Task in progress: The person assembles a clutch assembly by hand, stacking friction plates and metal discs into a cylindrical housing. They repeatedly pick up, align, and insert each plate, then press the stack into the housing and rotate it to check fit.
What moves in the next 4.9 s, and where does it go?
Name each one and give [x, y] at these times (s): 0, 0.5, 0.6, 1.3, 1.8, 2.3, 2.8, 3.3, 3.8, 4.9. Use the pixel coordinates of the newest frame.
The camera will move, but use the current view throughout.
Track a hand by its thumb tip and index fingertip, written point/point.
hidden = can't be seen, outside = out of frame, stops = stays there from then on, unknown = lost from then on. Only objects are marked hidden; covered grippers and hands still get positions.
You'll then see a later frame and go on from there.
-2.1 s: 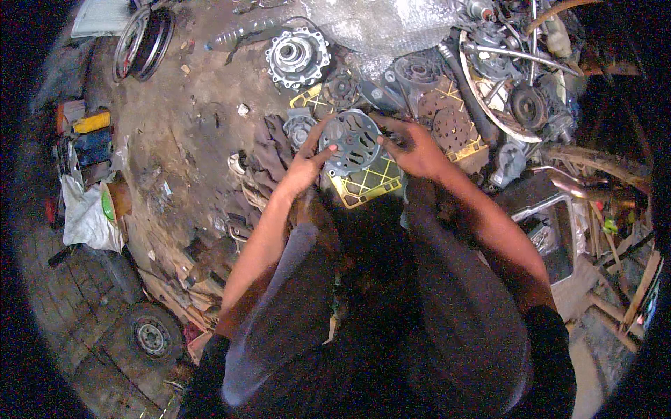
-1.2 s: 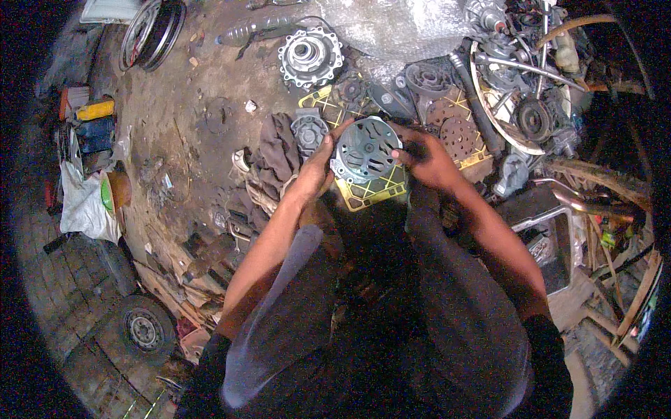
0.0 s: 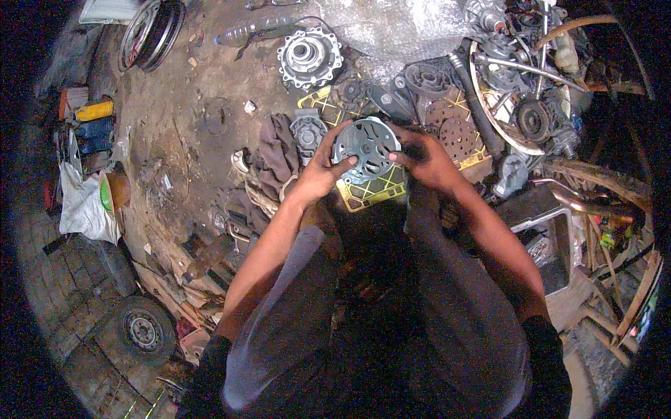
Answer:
grey cylindrical metal housing with slotted plate: [366, 150] [366, 150] [366, 150] [339, 143] [347, 133] [339, 128] stops
left hand: [359, 161]/[350, 124] [356, 160]/[349, 124] [354, 159]/[349, 124] [311, 137]/[317, 119] [339, 146]/[326, 123] [316, 128]/[311, 120] [312, 122]/[304, 119] [309, 120]/[313, 122] stops
right hand: [392, 158]/[390, 132] [390, 159]/[390, 134] [389, 158]/[389, 133] [370, 130]/[363, 122] [377, 143]/[362, 146] [374, 146]/[359, 138] [406, 127]/[393, 117] [397, 131]/[386, 128] [382, 129]/[372, 128] [366, 134]/[362, 135]

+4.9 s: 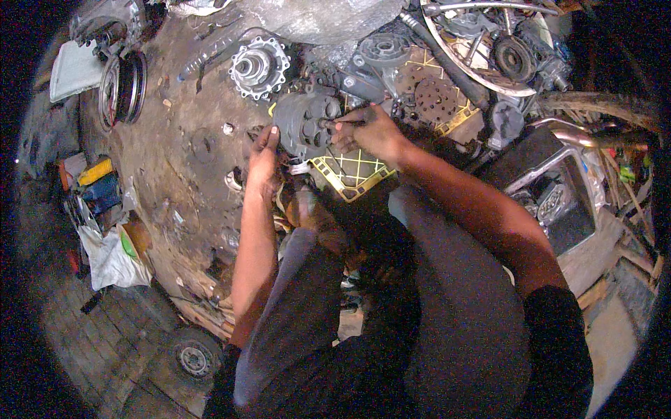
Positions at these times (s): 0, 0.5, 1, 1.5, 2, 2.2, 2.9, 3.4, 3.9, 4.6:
grey cylindrical metal housing with slotted plate: [306, 123] [316, 124] [334, 125] [331, 125] [331, 126] [330, 126] [326, 123] [327, 125] [330, 126] [324, 131]
left hand: [277, 129]/[284, 128] [289, 133]/[293, 134] [311, 146]/[306, 136] [315, 144]/[308, 140] [316, 143]/[304, 139] [314, 141]/[304, 138] [327, 138]/[302, 134] [319, 144]/[304, 142] [319, 146]/[307, 139] [298, 138]/[306, 142]
right hand: [336, 124]/[334, 126] [366, 119]/[363, 117] [385, 111]/[382, 107] [388, 88]/[391, 77] [391, 92]/[394, 91] [399, 132]/[399, 130] [372, 135]/[377, 128] [405, 124]/[408, 131] [397, 122]/[394, 131] [385, 134]/[387, 141]

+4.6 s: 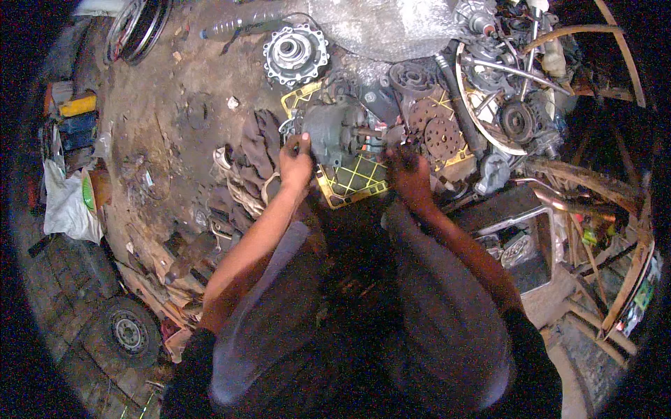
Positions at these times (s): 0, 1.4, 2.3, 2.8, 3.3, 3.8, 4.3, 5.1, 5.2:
grey cylindrical metal housing with slotted plate: [332, 134] [311, 146] [318, 146] [314, 146] [282, 155] [288, 157] [306, 156] [352, 156] [353, 154]
left hand: [306, 133]/[310, 140] [303, 151]/[292, 144] [314, 151]/[294, 137] [306, 153]/[296, 144] [259, 163]/[302, 157] [271, 172]/[314, 175] [284, 166]/[325, 173] [315, 159]/[329, 162] [309, 152]/[322, 155]
right hand: [389, 154]/[389, 161] [367, 166]/[369, 153] [350, 178]/[342, 156] [340, 160]/[355, 127] [352, 130]/[346, 131] [333, 124]/[331, 113] [336, 146]/[333, 131] [380, 150]/[378, 145] [380, 147]/[377, 143]

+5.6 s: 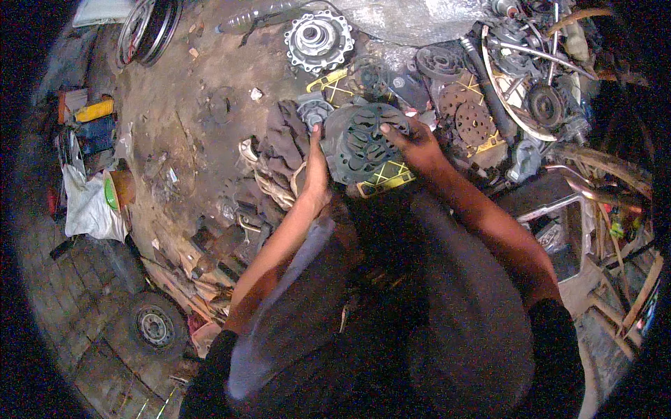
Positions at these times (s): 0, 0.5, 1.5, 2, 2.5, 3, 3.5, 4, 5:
grey cylindrical metal housing with slotted plate: [363, 144] [365, 120] [369, 121] [366, 121] [365, 156] [344, 144] [341, 152] [344, 151] [348, 143]
left hand: [315, 128]/[340, 129] [305, 125]/[350, 120] [337, 131]/[336, 136] [354, 120]/[344, 126] [353, 166]/[336, 134] [328, 152]/[329, 141] [334, 165]/[323, 146] [341, 168]/[324, 142] [328, 175]/[330, 158]
right hand: [383, 127]/[383, 121] [397, 89]/[395, 93] [387, 124]/[392, 101] [382, 123]/[387, 101] [378, 147]/[370, 124] [366, 138]/[358, 114] [362, 137]/[352, 121] [361, 139]/[352, 122] [360, 131]/[355, 112]

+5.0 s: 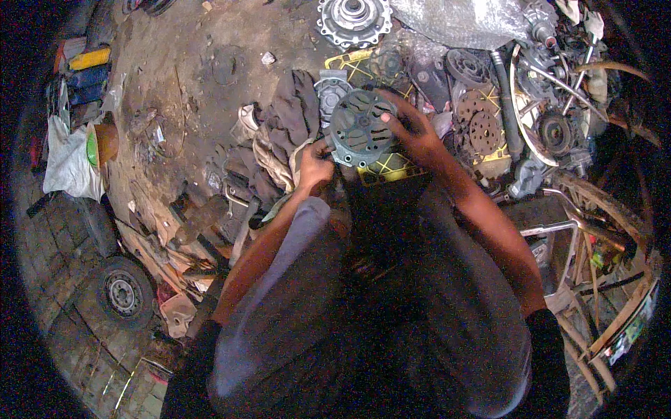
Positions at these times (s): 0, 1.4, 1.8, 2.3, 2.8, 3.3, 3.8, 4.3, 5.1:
grey cylindrical metal housing with slotted plate: [363, 127] [370, 136] [369, 137] [367, 138] [368, 140] [368, 139] [367, 139] [367, 139] [356, 140]
left hand: [332, 156]/[337, 137] [331, 149]/[329, 125] [321, 133]/[333, 132] [338, 131]/[335, 124] [340, 134]/[337, 117] [340, 131]/[340, 115] [342, 131]/[338, 116] [348, 130]/[343, 113] [355, 122]/[339, 113]
right hand: [384, 117]/[378, 96] [388, 120]/[379, 103] [388, 124]/[378, 106] [385, 125]/[376, 104] [389, 131]/[378, 106] [394, 132]/[379, 106] [388, 134]/[378, 105] [390, 134]/[380, 108] [419, 113]/[415, 109]

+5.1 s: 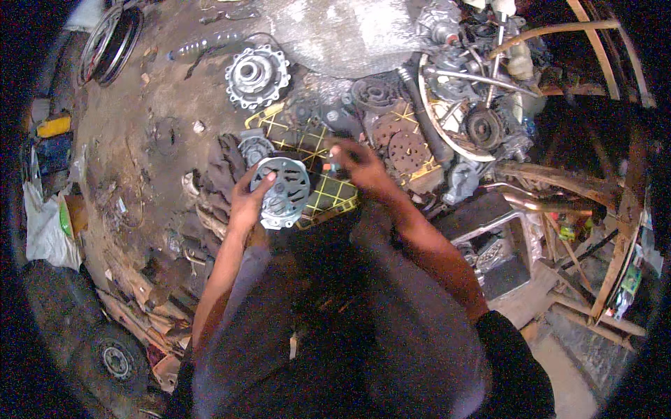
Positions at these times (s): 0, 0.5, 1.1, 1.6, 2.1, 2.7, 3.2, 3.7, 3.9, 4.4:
rusty perforated metal disc: [406, 152] [402, 158] [396, 137] [383, 138] [305, 158] [324, 149] [305, 153] [313, 154] [315, 144] [349, 132]
right hand: [334, 152]/[333, 147] [409, 161]/[410, 128] [412, 125]/[412, 123] [403, 129]/[401, 126] [332, 150]/[325, 128] [344, 134]/[333, 121] [331, 152]/[330, 125] [335, 139]/[332, 129] [341, 134]/[343, 132] [371, 142]/[371, 145]

